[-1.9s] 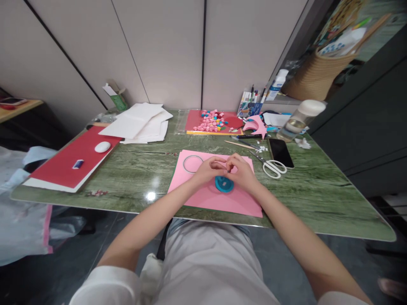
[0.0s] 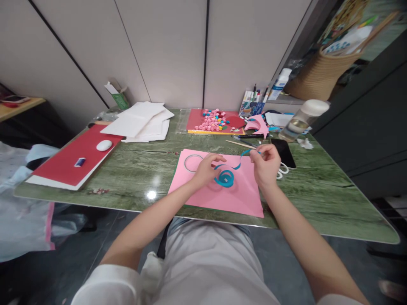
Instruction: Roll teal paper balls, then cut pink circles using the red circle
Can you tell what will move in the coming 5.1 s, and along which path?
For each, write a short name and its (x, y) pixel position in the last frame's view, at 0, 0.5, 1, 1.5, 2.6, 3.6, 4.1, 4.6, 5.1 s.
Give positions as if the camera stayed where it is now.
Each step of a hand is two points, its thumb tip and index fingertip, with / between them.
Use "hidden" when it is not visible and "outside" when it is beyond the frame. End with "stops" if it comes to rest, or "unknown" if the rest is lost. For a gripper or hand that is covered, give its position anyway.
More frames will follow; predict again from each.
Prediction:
teal paper strip: (226, 177) (215, 161) (222, 178) (226, 167) (228, 166) (232, 163) (228, 163) (228, 164) (232, 164)
left hand: (218, 171)/(225, 162) (211, 159)/(213, 150) (220, 166)/(223, 162) (222, 165)/(227, 157) (228, 168)/(224, 157) (230, 173)/(228, 161) (226, 170)/(226, 159) (228, 170)/(226, 159) (231, 175)/(230, 163)
right hand: (250, 151)/(259, 153) (298, 141)/(301, 149) (283, 142)/(289, 147) (230, 167)/(238, 168) (229, 167)/(222, 163) (228, 170)/(232, 171) (228, 170)/(225, 166) (228, 168)/(225, 165) (228, 171)/(232, 172)

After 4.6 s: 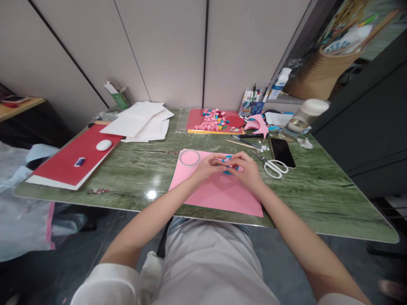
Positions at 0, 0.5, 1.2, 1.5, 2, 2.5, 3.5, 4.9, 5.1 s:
teal paper strip: (227, 164) (231, 164) (226, 164) (227, 164) (230, 164) (223, 173) (227, 166) (225, 168) (223, 172)
right hand: (227, 168)/(224, 165) (228, 171)/(232, 172) (227, 169)/(221, 165) (228, 167)/(226, 166) (228, 171)/(231, 172) (227, 169)/(220, 164) (228, 171)/(230, 172) (226, 170)/(231, 171) (227, 169)/(227, 168)

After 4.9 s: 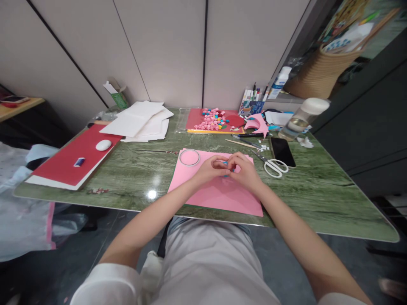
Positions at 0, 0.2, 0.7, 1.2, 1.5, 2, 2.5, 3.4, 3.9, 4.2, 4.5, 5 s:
left hand: (230, 173)/(228, 161) (228, 169)/(225, 159) (226, 168)/(224, 158) (229, 172)/(227, 161) (229, 172)/(228, 162) (226, 167)/(224, 158) (227, 169)/(225, 159) (226, 167)/(223, 157) (228, 169)/(225, 159) (229, 171)/(226, 161) (225, 165)/(221, 157) (226, 166)/(222, 157)
right hand: (226, 170)/(230, 171) (226, 168)/(227, 167) (227, 168)/(220, 165) (226, 169)/(229, 169) (226, 169)/(229, 170) (226, 167)/(220, 164) (228, 167)/(227, 166) (226, 167)/(220, 165) (226, 168)/(228, 167) (225, 169)/(229, 169) (228, 166)/(224, 163) (227, 165)/(221, 163)

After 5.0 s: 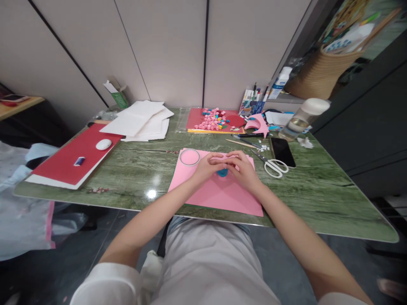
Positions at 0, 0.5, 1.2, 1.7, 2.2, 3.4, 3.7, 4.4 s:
right hand: (228, 165)/(222, 163) (228, 168)/(229, 168) (228, 167)/(220, 163) (227, 167)/(228, 168) (227, 168)/(227, 167) (227, 169)/(229, 170) (227, 169)/(226, 166) (229, 167)/(228, 166)

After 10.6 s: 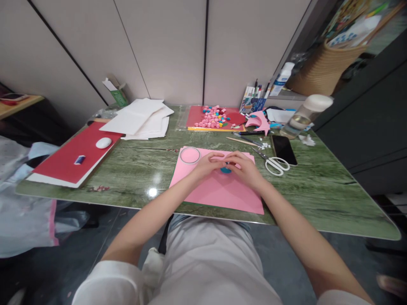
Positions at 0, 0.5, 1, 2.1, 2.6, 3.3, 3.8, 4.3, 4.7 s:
right hand: (228, 165)/(221, 163) (227, 167)/(228, 166) (227, 167)/(221, 165) (227, 165)/(223, 161) (225, 169)/(221, 167) (227, 168)/(221, 165) (225, 172)/(223, 169) (226, 170)/(228, 168) (226, 172)/(222, 170)

